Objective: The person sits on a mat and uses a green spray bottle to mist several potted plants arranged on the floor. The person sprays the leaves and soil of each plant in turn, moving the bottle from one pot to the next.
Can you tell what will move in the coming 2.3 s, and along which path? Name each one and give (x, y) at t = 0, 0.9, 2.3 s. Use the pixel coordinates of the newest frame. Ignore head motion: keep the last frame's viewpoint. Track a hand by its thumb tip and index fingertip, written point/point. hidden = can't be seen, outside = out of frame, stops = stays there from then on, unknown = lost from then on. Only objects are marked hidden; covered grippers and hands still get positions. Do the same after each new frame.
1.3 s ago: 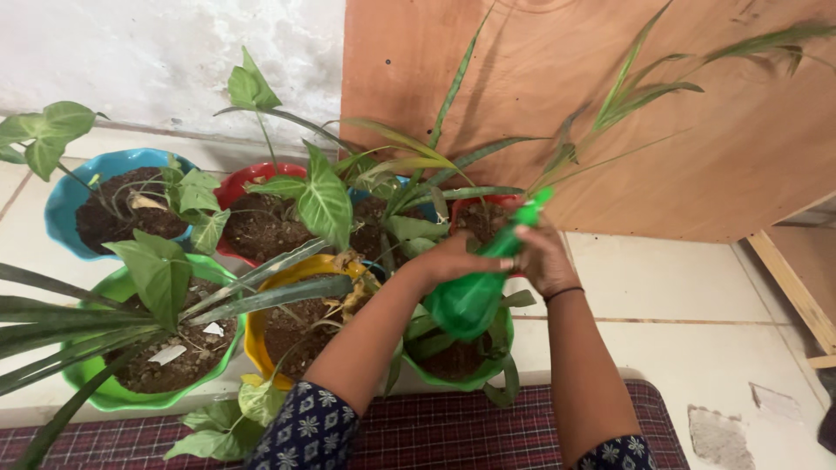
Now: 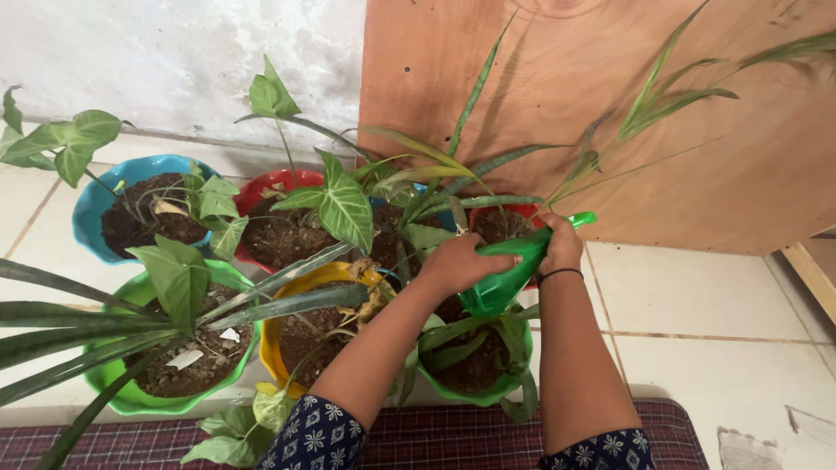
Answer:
green spray bottle: (509, 272) (568, 316) (596, 348)
left hand: (516, 265)/(482, 254) (586, 340)/(559, 340) (626, 415)/(582, 371)
right hand: (546, 213)/(544, 213) (542, 253)/(541, 250) (555, 295)/(556, 291)

